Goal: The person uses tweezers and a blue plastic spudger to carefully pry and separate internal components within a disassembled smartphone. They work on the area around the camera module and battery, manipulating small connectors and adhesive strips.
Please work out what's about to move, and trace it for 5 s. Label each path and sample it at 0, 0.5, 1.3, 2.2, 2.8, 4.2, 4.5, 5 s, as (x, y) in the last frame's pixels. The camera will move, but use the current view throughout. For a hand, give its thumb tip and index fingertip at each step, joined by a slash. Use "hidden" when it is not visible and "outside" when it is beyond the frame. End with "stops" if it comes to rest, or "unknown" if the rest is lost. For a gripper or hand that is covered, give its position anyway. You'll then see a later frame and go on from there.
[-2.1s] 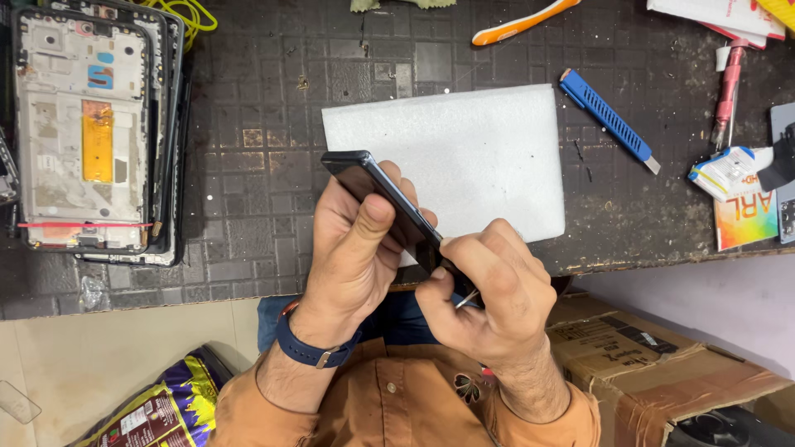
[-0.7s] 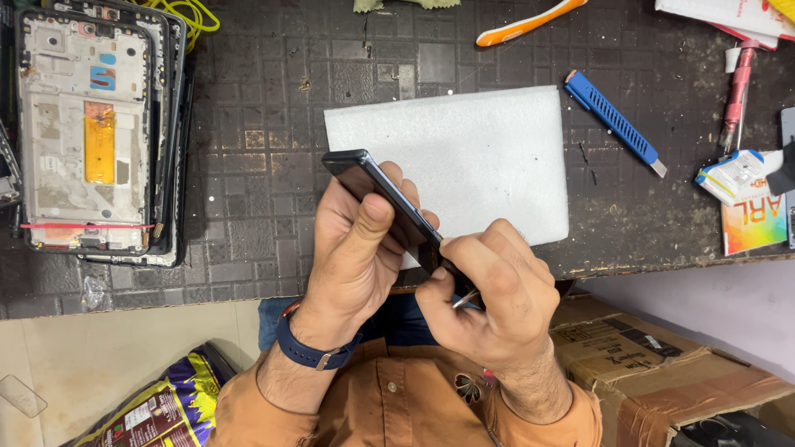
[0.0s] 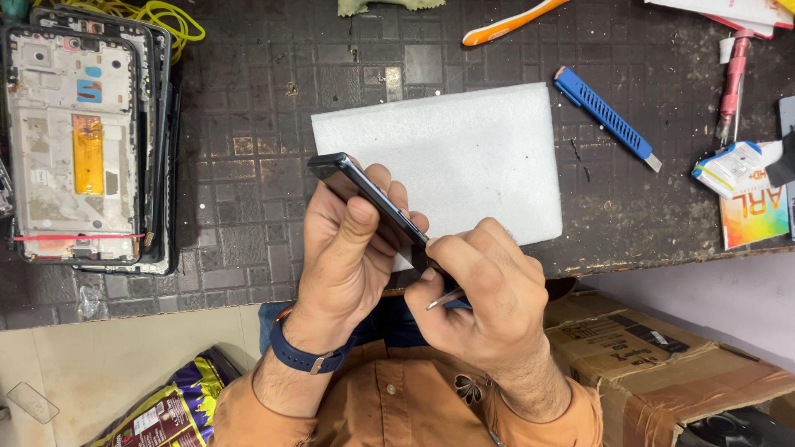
opened black smartphone: (388, 223) (384, 224) (388, 247) (382, 240) (388, 228) (456, 176) stops
metal tweezers: (450, 298) (439, 299) (429, 313) (437, 329) (425, 338) (579, 233) (592, 239) (535, 255)
left hand: (358, 203)/(374, 190) (351, 207)/(366, 193) (315, 221)/(351, 202) (306, 236)/(350, 194) (317, 251)/(384, 137) (418, 236)/(428, 212) (421, 239)/(433, 216) (424, 236)/(434, 211)
right hand: (430, 263)/(439, 240) (427, 265)/(432, 245) (411, 270)/(436, 257) (410, 272)/(420, 252) (418, 271)/(417, 261) (562, 221)/(548, 218) (552, 236)/(543, 222) (485, 234)/(506, 231)

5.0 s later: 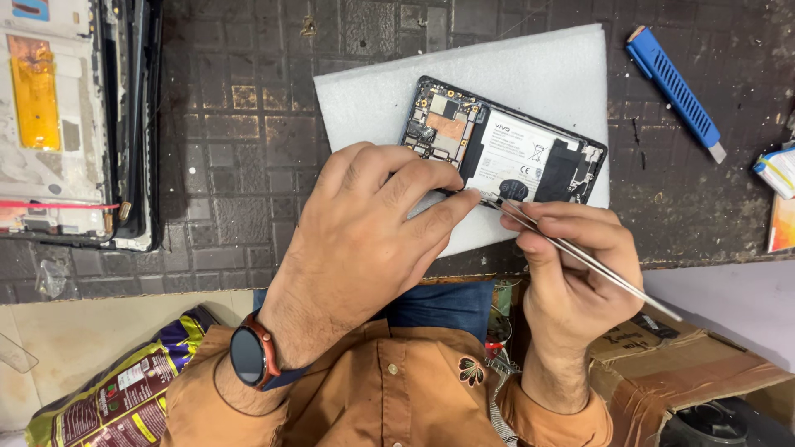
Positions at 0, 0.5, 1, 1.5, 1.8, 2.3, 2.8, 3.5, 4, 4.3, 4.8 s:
metal tweezers: (581, 257) (577, 260) (574, 264) (575, 267) (570, 271) (571, 270) (654, 286) (495, 224) (492, 220) (484, 212) (499, 209)
left hand: (452, 223)/(471, 195) (452, 228)/(469, 196) (451, 225)/(467, 194) (448, 225)/(463, 197) (448, 226)/(464, 198) (446, 223)/(464, 196) (450, 220)/(460, 200) (450, 222)/(450, 190) stops
right hand: (524, 226)/(548, 224) (521, 227)/(541, 233) (518, 222)/(537, 234) (515, 223)/(539, 233) (515, 227)/(551, 229) (510, 220)/(544, 228) (592, 237)/(608, 232) (484, 215)/(499, 203) (481, 223)/(500, 201) (478, 219)/(500, 202) (500, 213)/(518, 192)

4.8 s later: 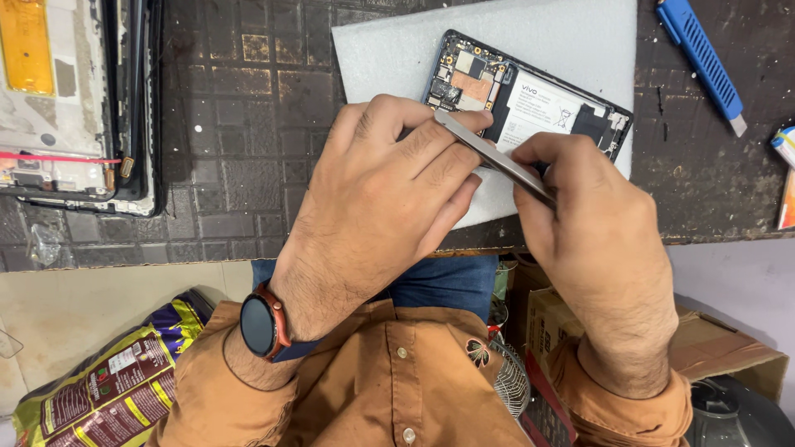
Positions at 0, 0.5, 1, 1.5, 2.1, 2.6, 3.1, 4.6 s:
metal tweezers: (519, 175) (552, 182) (541, 178) (539, 179) (547, 181) (547, 184) (546, 183) (539, 192)
right hand: (519, 179)/(540, 156) (517, 183)/(535, 165) (513, 171)/(528, 160) (515, 172)/(529, 166) (518, 170)/(529, 166) (518, 169)/(528, 162) stops

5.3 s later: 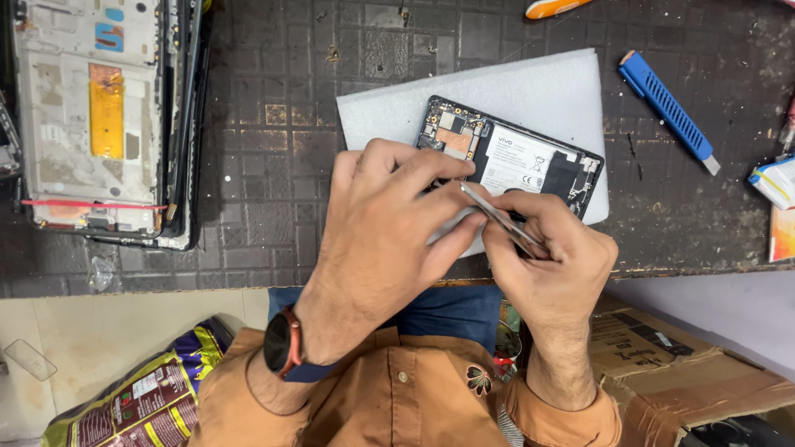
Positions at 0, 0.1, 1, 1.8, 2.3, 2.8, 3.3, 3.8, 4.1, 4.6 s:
metal tweezers: (513, 228) (512, 227) (601, 259) (593, 253) (592, 254) (594, 255) (597, 252) (598, 255) (600, 248) (601, 249)
left hand: (476, 225)/(470, 201) (476, 219)/(479, 194) (482, 214)/(479, 204) (481, 212)/(478, 203) (484, 212)/(482, 201) (485, 217)/(483, 202) (484, 216)/(483, 202) (483, 216)/(486, 200) (484, 216)/(484, 200) (459, 226)/(482, 148)
right hand: (493, 216)/(505, 201) (494, 220)/(503, 204) (610, 259)/(576, 244) (531, 225)/(548, 220) (530, 223)/(548, 226) (531, 221)/(548, 227) (532, 218)/(549, 224) (531, 216)/(551, 227) (533, 215)/(556, 219) (531, 216)/(554, 225)

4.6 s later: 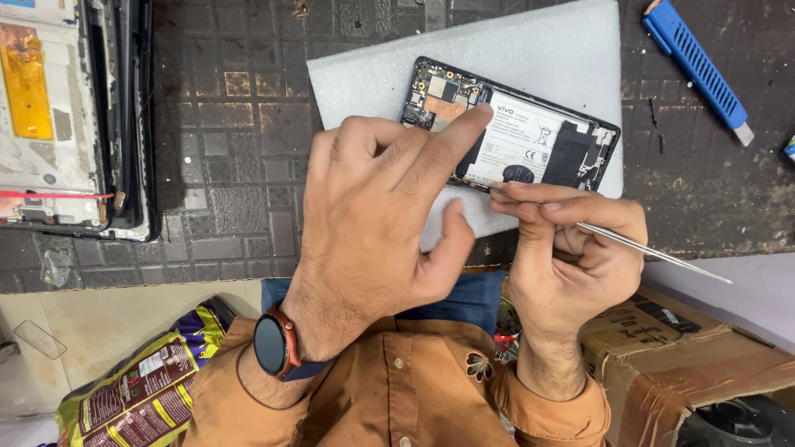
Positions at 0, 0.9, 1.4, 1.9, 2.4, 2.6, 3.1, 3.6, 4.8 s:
metal tweezers: (611, 235) (612, 232) (610, 234) (612, 235) (613, 234) (613, 232) (612, 235) (613, 235) (633, 250)
left hand: (446, 211)/(472, 118) (426, 193)/(472, 120) (423, 196)/(473, 123) (424, 193)/(472, 123) (420, 196)/(471, 126) (421, 197)/(472, 126) (422, 200)/(473, 126) (422, 194)/(476, 126) (435, 196)/(473, 137)
right hand: (531, 196)/(557, 207) (531, 192)/(561, 198) (530, 193)/(559, 199) (530, 193)/(562, 199) (532, 190)/(561, 199) (533, 189)/(563, 198) (530, 193)/(560, 199) (530, 189)/(558, 200) (565, 225)/(584, 213)

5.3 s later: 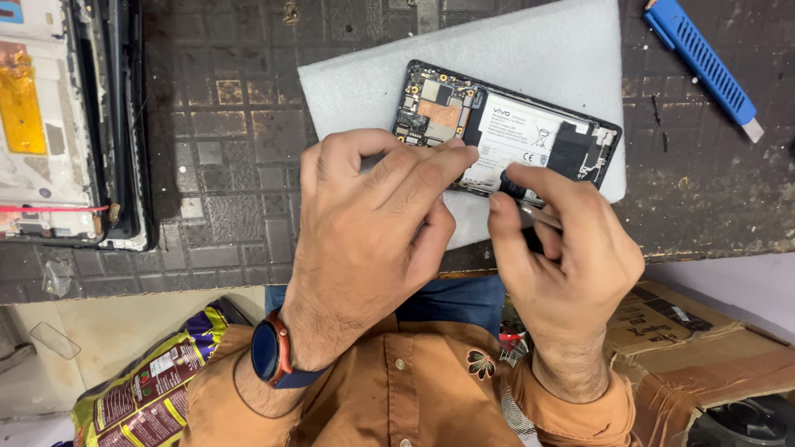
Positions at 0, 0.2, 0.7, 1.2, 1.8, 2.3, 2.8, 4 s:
metal tweezers: (547, 220) (521, 215) (504, 223) (503, 220) (502, 213) (500, 213) (497, 216) (493, 213)
left hand: (434, 195)/(466, 147) (437, 197)/(466, 149) (451, 180)/(463, 147) (451, 180)/(461, 147) (452, 188)/(465, 149) (448, 190)/(456, 128) (445, 207)/(459, 142) (441, 190)/(456, 154)
right hand: (501, 203)/(528, 182) (487, 198)/(499, 177) (477, 205)/(487, 192) (481, 203)/(483, 178) (476, 195)/(485, 189) (473, 194)/(484, 185) (470, 191)/(481, 182) (473, 205)/(478, 188)

